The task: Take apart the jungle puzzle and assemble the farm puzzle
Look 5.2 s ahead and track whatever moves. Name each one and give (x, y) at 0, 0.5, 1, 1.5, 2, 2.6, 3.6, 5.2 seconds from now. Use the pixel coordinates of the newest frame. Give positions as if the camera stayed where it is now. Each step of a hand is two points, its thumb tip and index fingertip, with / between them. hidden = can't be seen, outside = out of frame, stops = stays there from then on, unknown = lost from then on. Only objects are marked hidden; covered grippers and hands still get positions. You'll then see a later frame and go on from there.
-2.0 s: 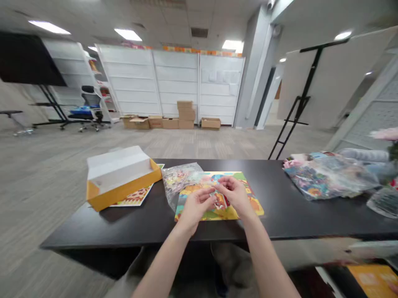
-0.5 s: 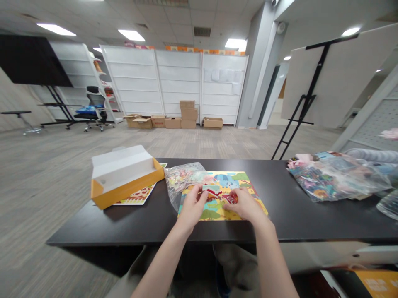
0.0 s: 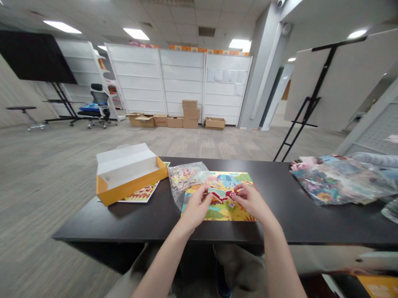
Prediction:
clear bag of puzzle pieces: (186, 178) (186, 178) (186, 178) (187, 176) (185, 177) (189, 175) (228, 173) (307, 185)
stack of red and multicolored puzzle pieces: (216, 197) (215, 195) (213, 192) (195, 191) hidden hidden hidden hidden
left hand: (217, 194)/(218, 193) (215, 193)/(215, 186) (206, 194)/(207, 195) (184, 193)/(190, 179) (188, 198)/(193, 180) (187, 202)/(185, 181) (226, 183)/(228, 185) (215, 218)/(215, 203)
right hand: (231, 196)/(234, 193) (223, 191)/(218, 189) (220, 188)/(220, 191) (201, 198)/(199, 189) (191, 181)/(190, 177) (218, 186)/(218, 183) (228, 207)/(226, 195) unknown

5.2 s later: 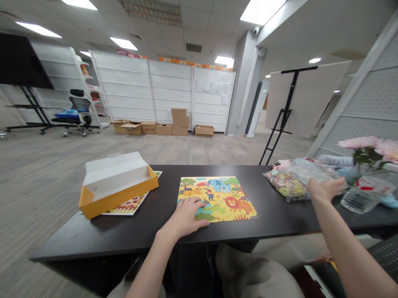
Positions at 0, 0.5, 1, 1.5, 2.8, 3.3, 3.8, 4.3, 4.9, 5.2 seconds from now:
green and blue puzzle pieces: (202, 215) (202, 215) (202, 215) (200, 209) (193, 207) (190, 208) (188, 211) (187, 206) (189, 199) (199, 199)
left hand: (207, 221)/(207, 206) (206, 221)/(205, 205) (202, 217)/(199, 207) (201, 215)/(200, 207) (181, 210)/(182, 204) (181, 212)/(182, 205) (181, 218)/(184, 206) (180, 210)/(183, 204) (180, 203)/(181, 201) (191, 200)/(191, 195)

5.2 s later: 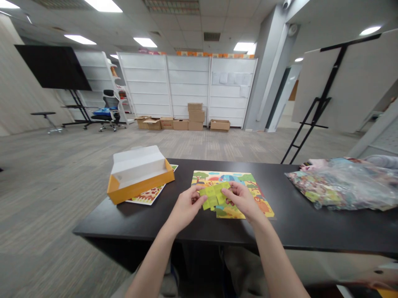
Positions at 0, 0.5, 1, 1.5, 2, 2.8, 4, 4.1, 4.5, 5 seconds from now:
orange box with white lid: (141, 178) (141, 178) (141, 178) (141, 178) (141, 178) (154, 180) (156, 188) stops
colorful picture sheet: (147, 195) (147, 195) (147, 195) (147, 195) (161, 188) (117, 197) stops
green and blue puzzle pieces: (214, 196) (222, 196) (220, 195) (214, 190) hidden hidden (155, 181) (156, 182) (158, 186) (160, 192)
left hand: (206, 196)/(206, 192) (214, 195)/(212, 190) (217, 195)/(215, 191) (209, 194)/(214, 191) (157, 181)/(153, 172) (166, 189)/(169, 186) (153, 181)/(155, 181) unknown
right hand: (220, 190)/(223, 191) (230, 188)/(230, 189) (224, 190)/(227, 194) (220, 191)/(217, 187) (226, 184)/(225, 189) (227, 184)/(227, 188) (224, 196)/(225, 197) (227, 199)/(228, 200) (229, 200)/(230, 202) (231, 199)/(232, 202)

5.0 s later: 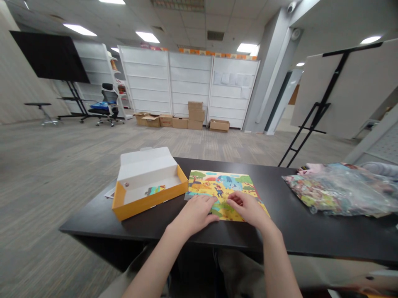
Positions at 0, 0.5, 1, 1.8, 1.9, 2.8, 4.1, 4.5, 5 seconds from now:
yellow and green puzzle pieces: (220, 211) (222, 208) (220, 206) (220, 204) (221, 204) (210, 207) (213, 210) (208, 207) (208, 200)
left hand: (218, 220)/(219, 204) (217, 212)/(219, 201) (218, 214)/(219, 205) (211, 205)/(217, 203) (213, 206)/(219, 204) (208, 201)/(212, 199) (212, 211)/(212, 198) (208, 206)/(205, 193) (206, 200)/(203, 188)
right hand: (227, 201)/(228, 204) (226, 206)/(227, 201) (224, 212)/(223, 203) (229, 221)/(227, 205) (229, 220)/(227, 206) (229, 220)/(235, 210) (228, 200)/(229, 197) (238, 198)/(237, 194) (253, 205)/(258, 195)

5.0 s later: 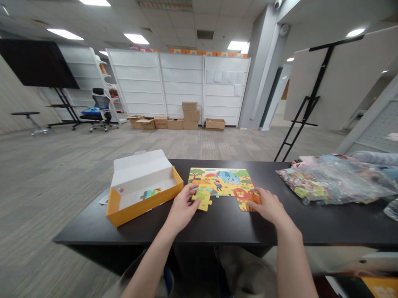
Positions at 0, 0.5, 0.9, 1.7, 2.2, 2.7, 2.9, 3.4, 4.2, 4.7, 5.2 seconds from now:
yellow and green puzzle pieces: (203, 199) (202, 199) (202, 200) (209, 203) (212, 205) (212, 204) (210, 204) (207, 203) (211, 205) stops
orange and yellow lion puzzle pieces: (246, 199) (246, 198) (252, 192) (249, 196) (248, 197) (241, 199) (219, 199) (207, 198) hidden hidden hidden
red and yellow lion puzzle pieces: hidden hidden hidden hidden hidden hidden hidden (242, 201) (215, 203) (211, 203) (212, 202)
left hand: (201, 199)/(199, 188) (201, 200)/(199, 188) (201, 200)/(199, 188) (208, 203)/(208, 191) (212, 204)/(209, 193) (212, 202)/(211, 195) (214, 200)/(212, 193) (211, 203)/(204, 189) (218, 207)/(213, 195) (214, 207)/(209, 194) (212, 206)/(210, 193)
right hand: (249, 200)/(254, 190) (243, 202)/(255, 191) (252, 194)/(262, 188) (255, 194)/(255, 189) (255, 191)/(254, 189) (243, 187)/(245, 191) (222, 195)/(225, 195) (240, 207)/(244, 198) (219, 198)/(221, 197) (244, 187)/(254, 186) (248, 187)/(251, 180)

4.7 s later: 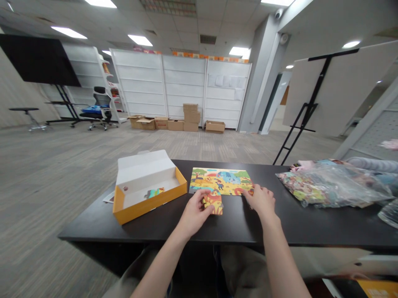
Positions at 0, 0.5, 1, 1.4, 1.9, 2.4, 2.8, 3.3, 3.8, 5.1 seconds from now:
yellow and green puzzle pieces: (213, 204) (213, 204) (216, 203) (214, 201) (211, 199) (213, 201) (215, 202) (216, 203) (217, 205) (199, 199)
yellow and gray puzzle pieces: hidden hidden (244, 190) (216, 197) (212, 195) (213, 197) (215, 197) (216, 199) (217, 201) hidden
left hand: (217, 207)/(212, 194) (216, 206)/(213, 194) (219, 202)/(215, 195) (219, 199)/(212, 190) (211, 197)/(204, 186) (213, 198)/(205, 188) (217, 200)/(208, 190) (217, 201)/(210, 191) (219, 203)/(212, 192) (199, 194)/(197, 186)
right hand: (245, 189)/(254, 188) (249, 189)/(251, 183) (245, 185)/(245, 185) (220, 192)/(223, 195) (241, 194)/(242, 191) (243, 197)/(242, 190) (245, 197)/(241, 190) (245, 195)/(243, 187) (242, 193)/(241, 193) (231, 203)/(235, 202)

